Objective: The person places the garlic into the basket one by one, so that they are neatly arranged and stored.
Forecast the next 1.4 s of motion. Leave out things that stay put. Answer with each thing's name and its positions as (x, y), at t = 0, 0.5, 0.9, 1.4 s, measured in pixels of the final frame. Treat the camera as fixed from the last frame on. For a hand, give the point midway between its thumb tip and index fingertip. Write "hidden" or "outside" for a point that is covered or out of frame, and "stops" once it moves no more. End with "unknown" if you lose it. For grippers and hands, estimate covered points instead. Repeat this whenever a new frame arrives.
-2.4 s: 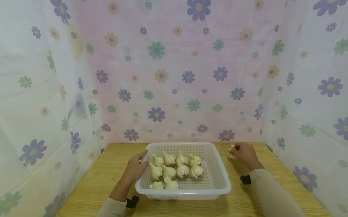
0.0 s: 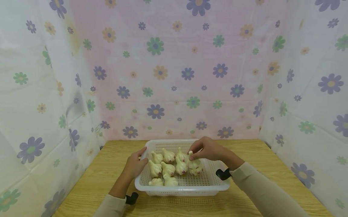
white garlic bulb: (194, 162) (188, 174) (188, 178) (189, 181)
right hand: (193, 158) (187, 170) (187, 175) (189, 178)

